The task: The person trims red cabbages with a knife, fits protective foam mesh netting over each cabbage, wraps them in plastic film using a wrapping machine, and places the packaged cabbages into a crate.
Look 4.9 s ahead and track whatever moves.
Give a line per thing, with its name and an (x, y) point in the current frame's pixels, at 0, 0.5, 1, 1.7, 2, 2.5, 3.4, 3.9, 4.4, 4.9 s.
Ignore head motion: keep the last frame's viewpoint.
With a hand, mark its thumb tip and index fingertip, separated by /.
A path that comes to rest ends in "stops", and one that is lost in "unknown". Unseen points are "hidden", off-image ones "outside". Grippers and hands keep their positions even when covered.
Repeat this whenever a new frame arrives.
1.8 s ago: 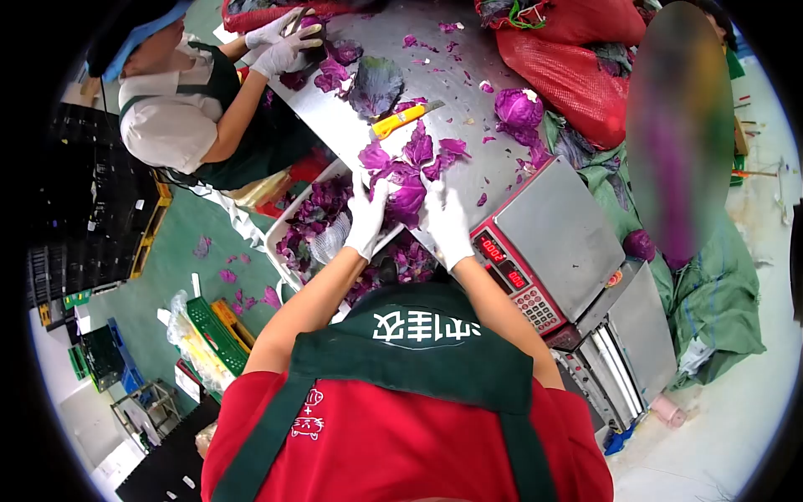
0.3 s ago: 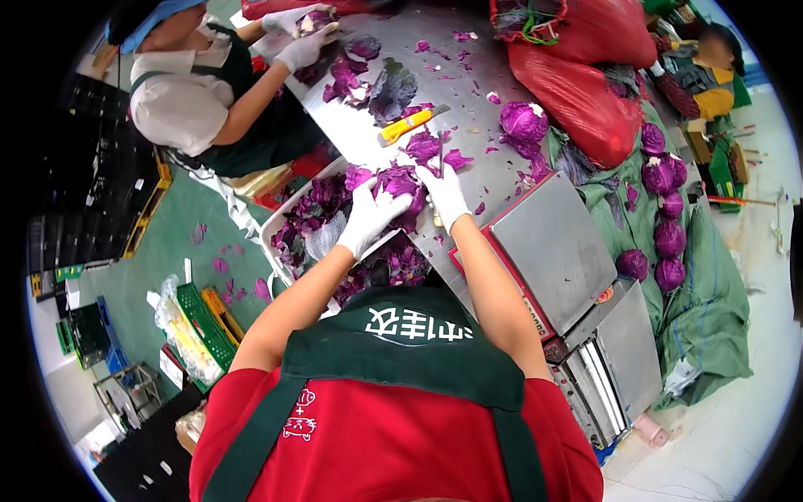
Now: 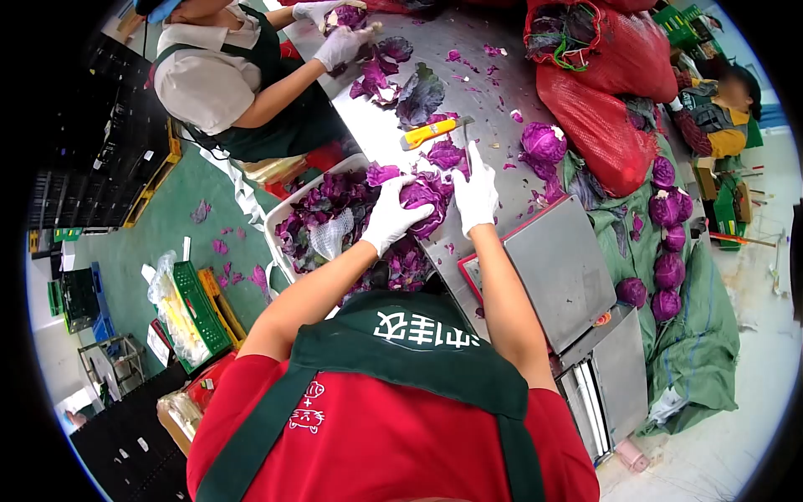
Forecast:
red cabbage: (424, 201) (425, 195) (421, 196) (386, 203) (405, 197) (415, 198) stops
curved knife with wooden handle: (468, 161) (442, 167) (466, 176) (488, 166) (451, 188) (447, 186) (434, 186) (426, 194) (430, 182) (452, 173)
left hand: (429, 210)/(410, 180) (432, 217)/(425, 178) (417, 222)/(410, 185) (367, 184)/(388, 183) (375, 169)/(415, 184) (394, 176)/(405, 177) (419, 194)/(385, 167) (418, 216)/(396, 167) (422, 213)/(401, 168) (413, 219)/(388, 171)
right hand: (454, 174)/(474, 149) (436, 176)/(444, 166) (457, 178)/(466, 178) (471, 173)/(493, 154) (433, 187)/(434, 180) (429, 195)/(437, 179) (435, 193)/(436, 179) (426, 196)/(433, 173) (431, 191)/(433, 172) (447, 171)/(447, 171)

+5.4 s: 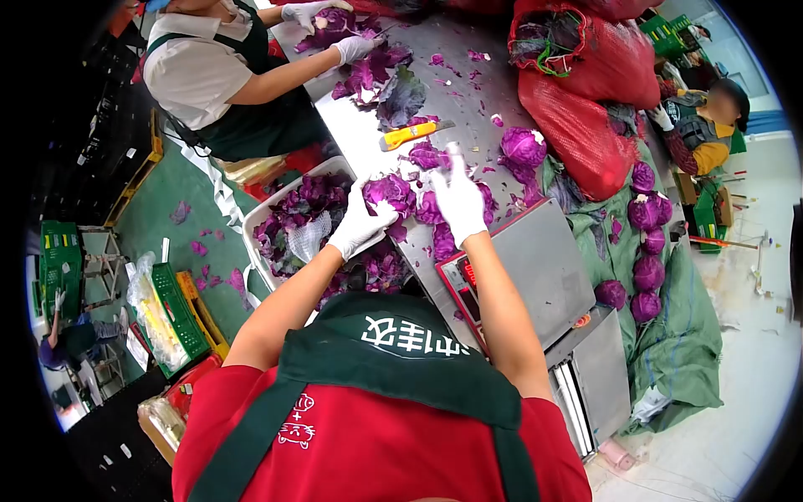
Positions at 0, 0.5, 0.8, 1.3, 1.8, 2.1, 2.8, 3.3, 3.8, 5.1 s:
red cabbage: (389, 197) (382, 199) (384, 195) (386, 199) (395, 204) (397, 202) (399, 204) (396, 208) (398, 208) (376, 184)
curved knife with wooden handle: (449, 176) (401, 187) (405, 183) (414, 175) (422, 181) (420, 173) (410, 184) (439, 170) (420, 195) (415, 183)
left hand: (395, 216)/(366, 176) (394, 214)/(368, 175) (395, 212)/(368, 174) (398, 201)/(361, 173) (399, 210)/(379, 187) (400, 218)/(382, 166) (401, 223)/(390, 165) (394, 232)/(387, 176) (385, 187)/(386, 181) (380, 178)/(360, 155)
right hand: (434, 176)/(452, 149) (402, 202)/(405, 183) (402, 198)/(407, 179) (400, 181)/(409, 170) (415, 186)/(419, 182) (405, 192)/(416, 169) (407, 194)/(407, 166) (430, 174)/(437, 169) (411, 198)/(415, 196) (406, 188)/(413, 184)

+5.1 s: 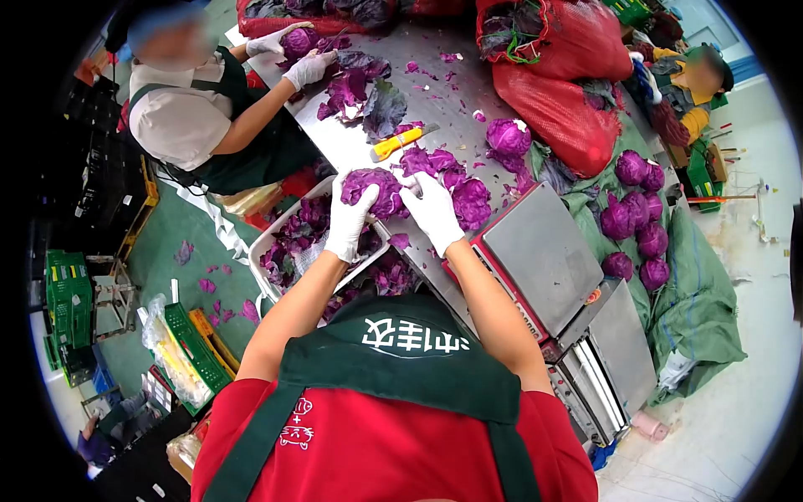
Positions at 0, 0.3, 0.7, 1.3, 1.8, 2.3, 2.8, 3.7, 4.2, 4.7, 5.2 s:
red cabbage: (373, 193) (379, 198) (365, 182) (368, 177) (376, 179) (395, 187) (393, 184) (408, 191) (387, 185) (397, 192) (380, 192)
curved knife with wooden handle: (409, 187) (422, 182) (438, 181) (444, 183) (463, 178) (419, 173) (435, 180) (456, 193) (446, 193) (431, 189) (398, 195)
left hand: (375, 187)/(353, 169) (380, 192)/(362, 177) (356, 171)/(341, 161) (358, 167)/(341, 159) (351, 163)/(368, 164) (365, 166)/(392, 172) (366, 167)/(372, 165) (383, 176)/(389, 173) (354, 164)/(392, 164) (372, 162)/(398, 170) (353, 166)/(391, 166)
right hand: (401, 193)/(407, 188) (413, 198)/(417, 196) (416, 188)/(423, 168) (426, 185)/(432, 164) (443, 176)/(452, 154) (401, 196)/(422, 171) (417, 186)/(420, 191) (434, 200)/(436, 204) (421, 191)/(444, 158) (419, 197)/(431, 174) (381, 213)/(403, 187)

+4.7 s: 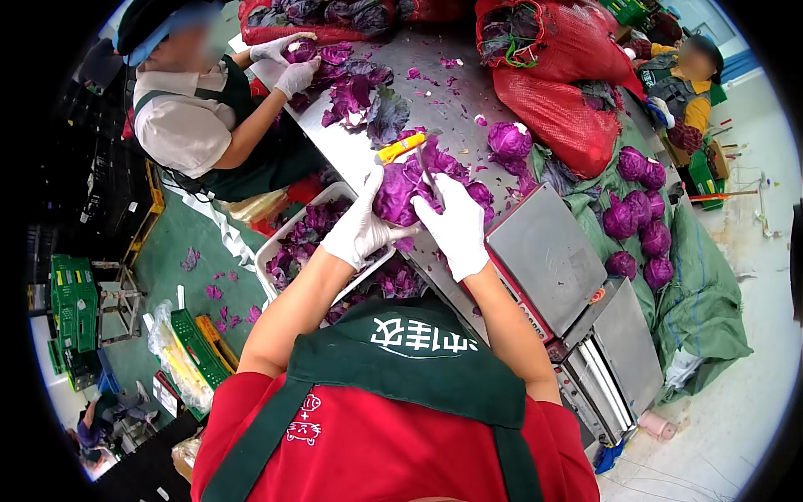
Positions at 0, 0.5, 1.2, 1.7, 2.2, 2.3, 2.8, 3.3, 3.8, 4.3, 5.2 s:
red cabbage: (401, 195) (385, 195) (376, 182) (409, 191) (394, 188) (390, 189) (390, 180) (411, 191) (393, 192) (398, 199) (398, 212)
curved knife with wooden handle: (434, 191) (402, 198) (450, 183) (455, 190) (462, 192) (493, 181) (484, 186) (469, 192) (479, 200) (418, 199) (471, 176)
left hand: (376, 166)/(402, 174) (358, 170)/(395, 169) (368, 192)/(356, 166) (413, 231)/(379, 158) (409, 209)/(368, 161) (405, 210)/(361, 156) (403, 202)/(360, 153) (415, 226)/(386, 157) (410, 228)/(363, 151) (411, 223)/(389, 171) (405, 236)/(386, 188)
right hand: (423, 199)/(434, 177) (387, 216)/(407, 190) (424, 180)/(424, 168) (419, 193)/(427, 162) (437, 187)/(443, 176) (468, 175)/(471, 164) (455, 180)/(452, 162) (446, 185)/(442, 164) (456, 193)/(449, 175) (418, 207)/(421, 181) (465, 169)/(466, 166)

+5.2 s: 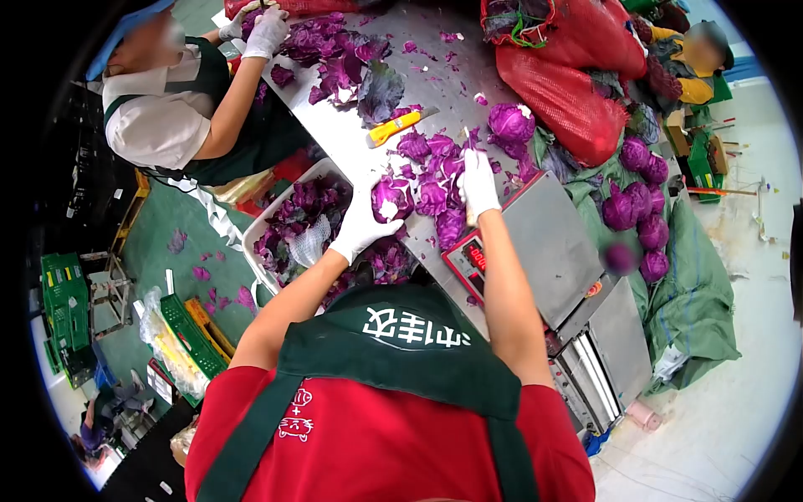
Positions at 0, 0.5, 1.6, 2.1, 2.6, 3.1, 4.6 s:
red cabbage: (391, 198) (398, 200) (375, 204) (363, 195) (346, 188) (361, 194) (373, 203)
curved knife with wooden handle: (470, 161) (409, 179) (447, 177) (424, 177) (451, 178) (419, 185) (385, 182)
left hand: (399, 224)/(378, 173) (402, 227)/(388, 172) (380, 228)/(359, 180) (355, 203)/(345, 175) (339, 194)/(331, 166) (366, 214)/(345, 164) (383, 205)/(374, 168)
right hand: (464, 154)/(465, 150) (405, 189)/(416, 183) (447, 178)/(442, 171) (399, 186)/(413, 131) (426, 178)/(433, 153) (389, 197)/(398, 179) (395, 194)/(384, 168)

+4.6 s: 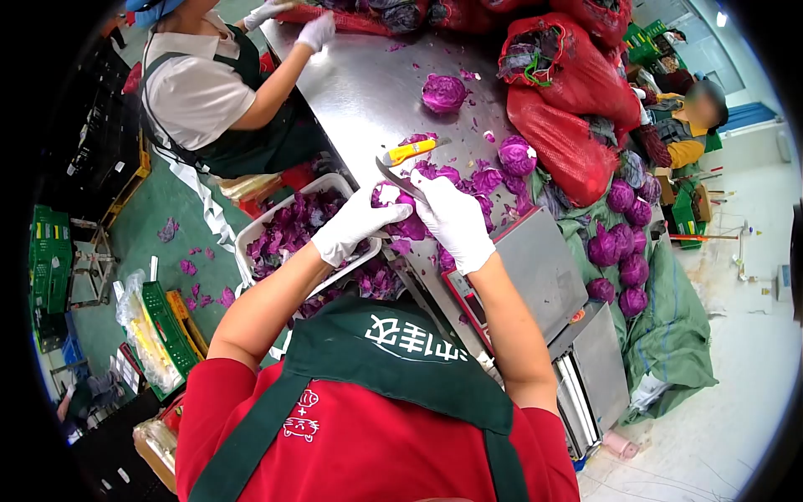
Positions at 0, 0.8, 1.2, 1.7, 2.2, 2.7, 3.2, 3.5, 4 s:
red cabbage: (399, 208) (394, 199) (396, 195) (388, 190) (416, 209) (407, 189) (557, 290) (545, 281) (532, 244)
curved knife with wooden handle: (414, 191) (470, 186) (430, 187) (453, 188) (406, 198) (506, 242) (582, 424) (576, 434) (571, 441)
left hand: (410, 210)/(401, 179) (396, 190)/(393, 176) (397, 194)/(390, 168) (387, 194)/(379, 168) (401, 211)/(400, 181) (393, 185)/(409, 167) (537, 291)/(553, 247) (545, 282)/(560, 252) (533, 264)/(550, 234)
right hand: (421, 203)/(417, 178) (453, 182)/(453, 174) (422, 198)/(435, 195) (428, 192)/(436, 172) (421, 209)/(423, 193) (494, 237)/(501, 218) (579, 417)/(585, 406) (594, 479)/(593, 474) (573, 446)/(571, 444)

